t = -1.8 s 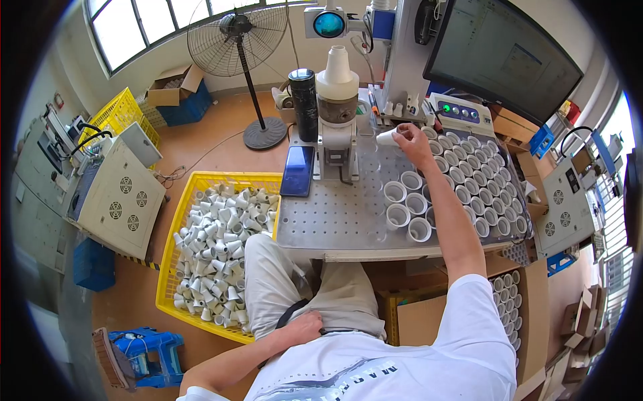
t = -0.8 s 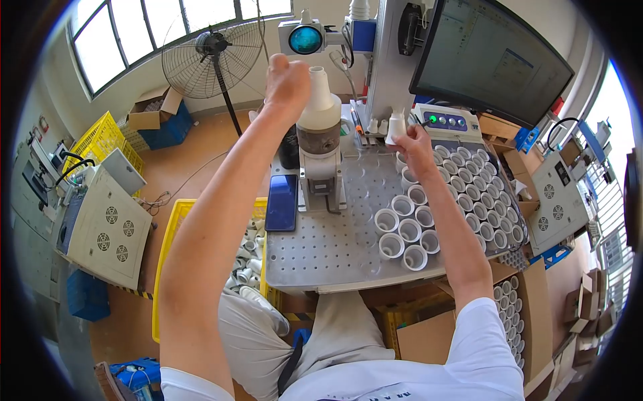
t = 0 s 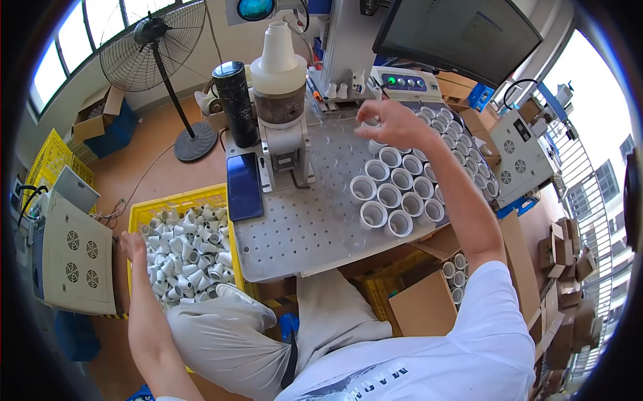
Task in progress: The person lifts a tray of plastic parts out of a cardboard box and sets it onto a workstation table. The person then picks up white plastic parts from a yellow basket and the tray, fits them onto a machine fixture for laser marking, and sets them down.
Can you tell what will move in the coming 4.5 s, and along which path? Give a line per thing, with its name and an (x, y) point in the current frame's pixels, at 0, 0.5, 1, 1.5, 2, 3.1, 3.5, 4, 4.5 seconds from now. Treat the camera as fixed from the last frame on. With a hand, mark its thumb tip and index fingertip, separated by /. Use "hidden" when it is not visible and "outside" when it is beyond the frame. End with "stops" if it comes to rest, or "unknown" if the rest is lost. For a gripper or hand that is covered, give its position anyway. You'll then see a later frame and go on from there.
white plastic cone part: (278, 45) (278, 45) (278, 45) (278, 45) (278, 45) (158, 144) hidden hidden hidden
white plastic cone part: (370, 124) (367, 123) (349, 110) (348, 115) (348, 118) (275, 46) stops
white plastic cone part: hidden hidden hidden hidden hidden hidden hidden (373, 104) (319, 130)
left hand: (134, 232)/(132, 235) (160, 223)/(156, 219) (173, 227)/(174, 223) (172, 233)/(172, 229) (172, 234)/(170, 230) (143, 124)/(152, 131) (143, 227)/(139, 226) (165, 226)/(161, 219) (171, 235)/(171, 229)
right hand: (362, 132)/(365, 122) (369, 124)/(361, 110) (352, 112)/(358, 101) (349, 121)/(355, 108) (352, 124)/(360, 111) (272, 61)/(294, 64) (367, 96)/(373, 91) (372, 99)/(379, 88) (324, 119)/(320, 118)

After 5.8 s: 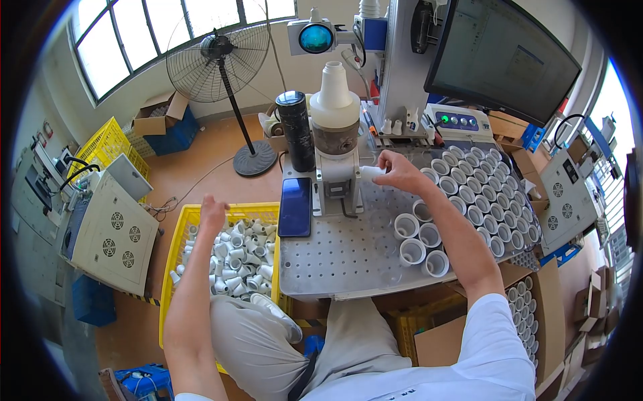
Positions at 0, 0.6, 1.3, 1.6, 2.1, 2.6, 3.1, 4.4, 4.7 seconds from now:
white plastic cone part: (335, 83) (299, 93) hidden hidden hidden hidden hidden hidden hidden
white plastic cone part: (373, 173) (345, 70) (335, 83) (335, 83) (335, 83) (335, 83) (335, 83) (339, 81) (225, 162)
white plastic cone part: hidden hidden (426, 178) (424, 163) (380, 162) (383, 163) (387, 164) (378, 63) (333, 84)
left hand: (221, 208)/(224, 210) (288, 66)/(297, 67) (202, 214)/(199, 212) (220, 225)/(219, 223) (222, 225)/(223, 229) (217, 232)/(219, 231) (216, 233)/(218, 231) (322, 52)/(317, 48) (215, 140)/(225, 152)
right hand: (378, 181)/(383, 170) (343, 80)/(360, 82) (424, 176)/(425, 161) (426, 168)/(425, 149) (386, 170)/(390, 157) (388, 174)/(393, 157) (388, 174)/(397, 161) (380, 65)/(389, 68) (331, 100)/(347, 95)

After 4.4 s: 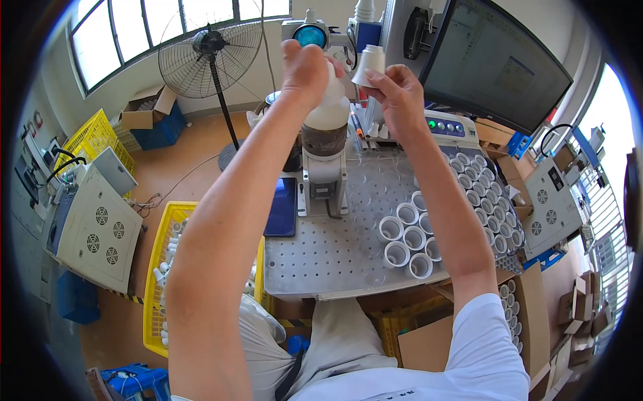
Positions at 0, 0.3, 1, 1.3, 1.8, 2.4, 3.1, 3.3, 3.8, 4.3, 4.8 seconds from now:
white plastic cone part: (331, 83) (212, 160) hidden hidden hidden hidden hidden hidden hidden hidden hidden
white plastic cone part: (370, 67) (324, 86) (326, 86) (326, 86) (326, 86) (326, 86) (326, 86) (326, 86) (240, 129) hidden hidden
white plastic cone part: (391, 229) (391, 229) (388, 229) (390, 209) (367, 165) (373, 167) (373, 166) (378, 158) (323, 85) stops
white plastic cone part: (407, 214) (407, 214) (407, 214) (407, 214) (407, 214) (407, 214) (407, 214) (407, 214) (407, 214) (407, 214) (402, 195)
left hand: (317, 54)/(311, 50) (204, 137)/(213, 149) (201, 211)/(196, 208) (200, 227)/(199, 223) (201, 230)/(203, 229) (201, 234)/(203, 238) (207, 202)/(206, 200) (245, 116)/(245, 118) (236, 109)/(241, 115) (170, 227)/(168, 231) (214, 221)/(212, 219)
right hand: (373, 70)/(381, 73) (322, 102)/(338, 98) (386, 240)/(391, 220) (391, 213)/(390, 195) (373, 176)/(380, 160) (374, 175)/(387, 169) (375, 175)/(387, 170) (378, 164)/(391, 163) (325, 98)/(337, 101) (409, 222)/(406, 201) (401, 200)/(398, 179)

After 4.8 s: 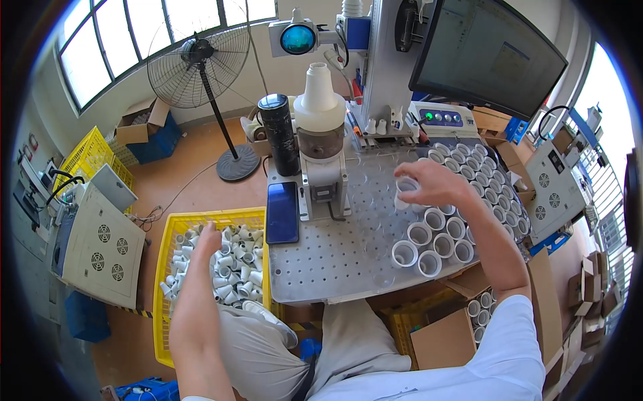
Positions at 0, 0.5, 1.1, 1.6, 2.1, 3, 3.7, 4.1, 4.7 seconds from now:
white plastic cone part: (405, 191) (368, 162) (373, 165) (373, 164) (374, 74) (317, 85) stops
white plastic cone part: (404, 254) (404, 254) (404, 254) (404, 254) (404, 254) (401, 258) (371, 171) stops
left hand: (216, 232)/(214, 229) (210, 236)/(211, 234) (208, 238)/(209, 236) (207, 218)/(208, 216) (314, 58)/(308, 55) (192, 214)/(189, 214) (207, 235)/(209, 233) stops
right hand: (405, 198)/(401, 176) (375, 172)/(381, 154) (377, 173)/(386, 162) (378, 173)/(388, 166) (375, 78)/(387, 86) (410, 266)/(397, 244) (375, 179)/(383, 164) (376, 180)/(387, 170) (376, 181)/(388, 172)

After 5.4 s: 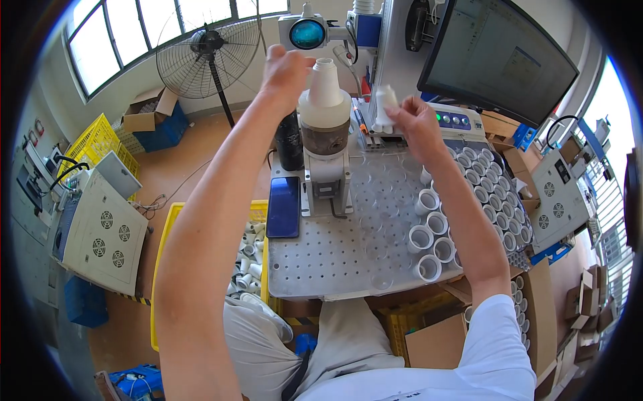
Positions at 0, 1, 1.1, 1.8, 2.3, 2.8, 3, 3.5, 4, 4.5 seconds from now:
white plastic cone part: (386, 105) (324, 82) (324, 82) (324, 82) (324, 82) (324, 82) (324, 82) (324, 82) (231, 127) hidden
white plastic cone part: (420, 238) (418, 239) (419, 235) (393, 162) (393, 164) (393, 164) (393, 165) (404, 137) (323, 80) (322, 82)
left hand: (300, 60)/(295, 51) (200, 202)/(198, 200) (210, 206)/(207, 203) (222, 232)/(218, 223) (217, 236)/(219, 238) (219, 236)/(220, 238) (217, 235)/(218, 237) (238, 111)/(238, 111) (226, 103)/(233, 118) (178, 208)/(176, 210)
right hand: (390, 109)/(401, 115) (420, 252)/(415, 231) (421, 246)/(416, 223) (398, 163)/(404, 153) (398, 164)/(405, 154) (399, 165)/(405, 155) (399, 165)/(405, 154) (407, 144)/(415, 139) (320, 96)/(338, 95) (426, 168)/(428, 154)

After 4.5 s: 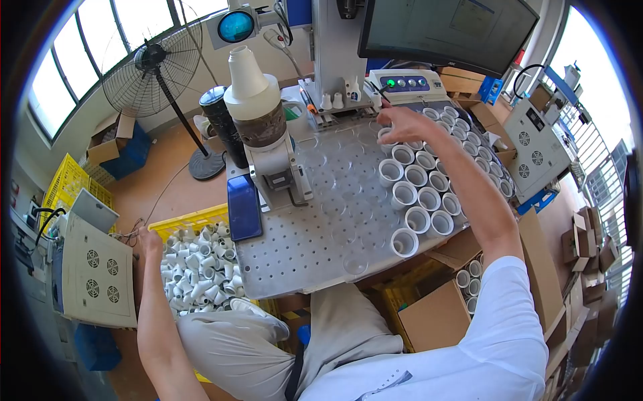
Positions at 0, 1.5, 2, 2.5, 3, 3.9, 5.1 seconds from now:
white plastic cone part: (245, 70) (245, 70) (245, 70) (245, 70) (168, 142) hidden hidden
white plastic cone part: (387, 139) (340, 136) (340, 136) (342, 130) (249, 70) (254, 71) (254, 71)
white plastic cone part: (391, 171) (391, 171) (391, 171) (391, 171) (385, 160) (372, 138) (352, 138)
left hand: (149, 230)/(147, 233) (181, 247)/(181, 241) (181, 249)/(185, 251) (179, 97)/(183, 104) (148, 119)/(161, 128) (187, 240)/(187, 235) (191, 251)/(193, 252)
right hand: (381, 137)/(382, 121) (345, 139)/(350, 125) (346, 140)/(350, 125) (345, 138)/(352, 123) (236, 86)/(258, 78) (376, 137)/(372, 120) (353, 144)/(361, 131)

